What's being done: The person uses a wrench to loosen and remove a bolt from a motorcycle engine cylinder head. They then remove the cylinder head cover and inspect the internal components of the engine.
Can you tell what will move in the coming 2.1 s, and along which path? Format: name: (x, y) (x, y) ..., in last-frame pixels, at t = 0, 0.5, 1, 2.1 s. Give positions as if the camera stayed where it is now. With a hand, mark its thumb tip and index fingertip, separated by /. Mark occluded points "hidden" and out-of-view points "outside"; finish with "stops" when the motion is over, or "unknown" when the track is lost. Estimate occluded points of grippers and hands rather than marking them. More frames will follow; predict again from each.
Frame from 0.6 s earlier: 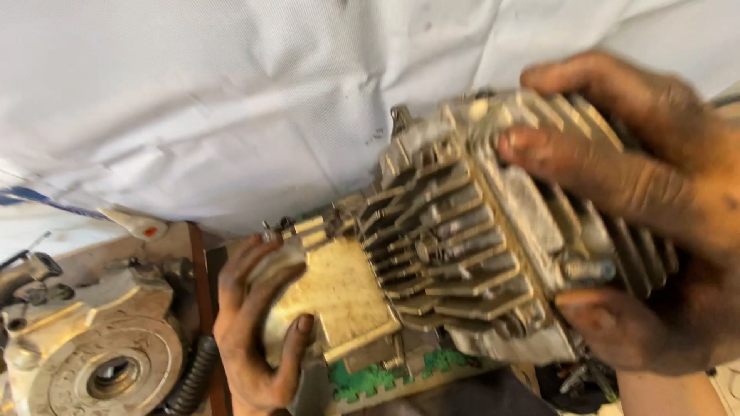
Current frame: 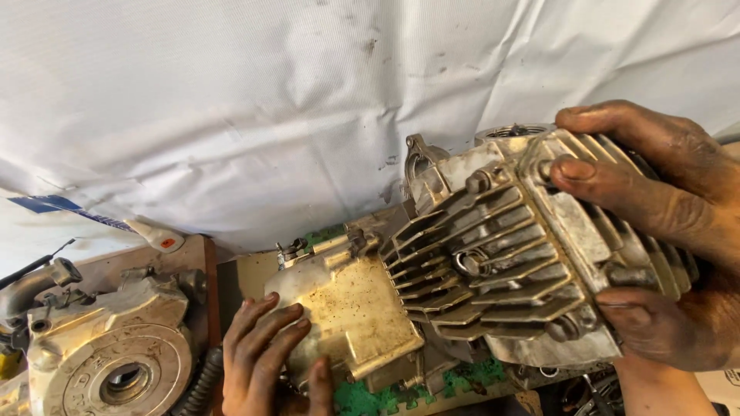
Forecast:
motorcycle engine with finned cylinder head: (486, 260) (411, 237) (409, 251) (458, 308)
left hand: (311, 344)/(301, 321) (449, 333)/(329, 282) (390, 364)/(305, 218) (404, 375)/(388, 184)
right hand: (588, 302)/(562, 175) (409, 288)/(417, 144) (426, 321)/(420, 165) (617, 382)/(510, 223)

